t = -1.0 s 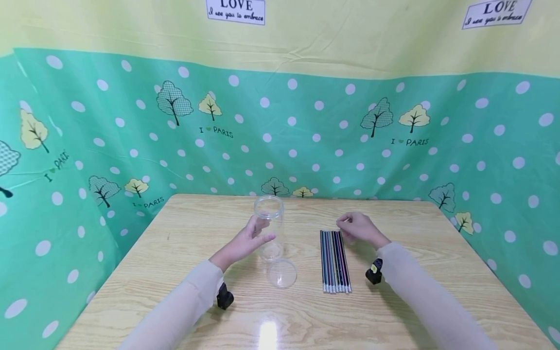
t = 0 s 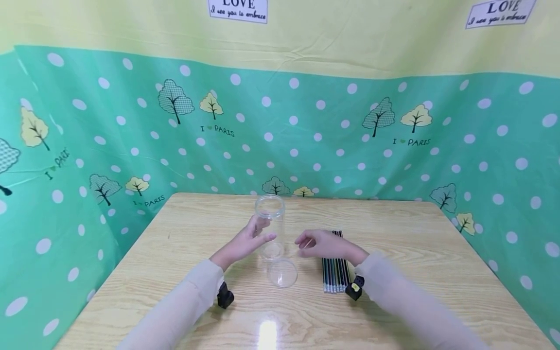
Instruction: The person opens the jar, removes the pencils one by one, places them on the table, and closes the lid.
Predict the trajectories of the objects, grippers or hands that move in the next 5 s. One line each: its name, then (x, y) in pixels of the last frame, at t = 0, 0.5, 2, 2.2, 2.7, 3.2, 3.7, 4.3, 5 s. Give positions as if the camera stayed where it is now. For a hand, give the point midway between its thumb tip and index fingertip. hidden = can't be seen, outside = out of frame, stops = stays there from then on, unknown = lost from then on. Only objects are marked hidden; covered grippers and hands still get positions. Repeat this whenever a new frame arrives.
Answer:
clear round plastic jar lid: (282, 273) (282, 272) (288, 268) (292, 256) (299, 232) (297, 212) (283, 205) (272, 203) (270, 204)
right hand: (295, 251) (283, 268) (283, 269) (287, 258) (295, 231) (294, 213) (280, 206) (269, 206) (265, 207)

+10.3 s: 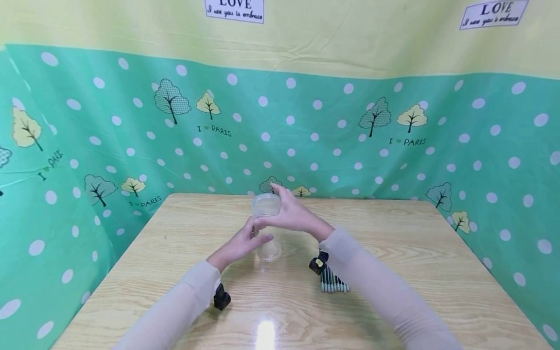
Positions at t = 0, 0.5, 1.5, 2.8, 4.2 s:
right hand: (260, 202) (267, 197) (260, 206) (260, 203) (294, 212)

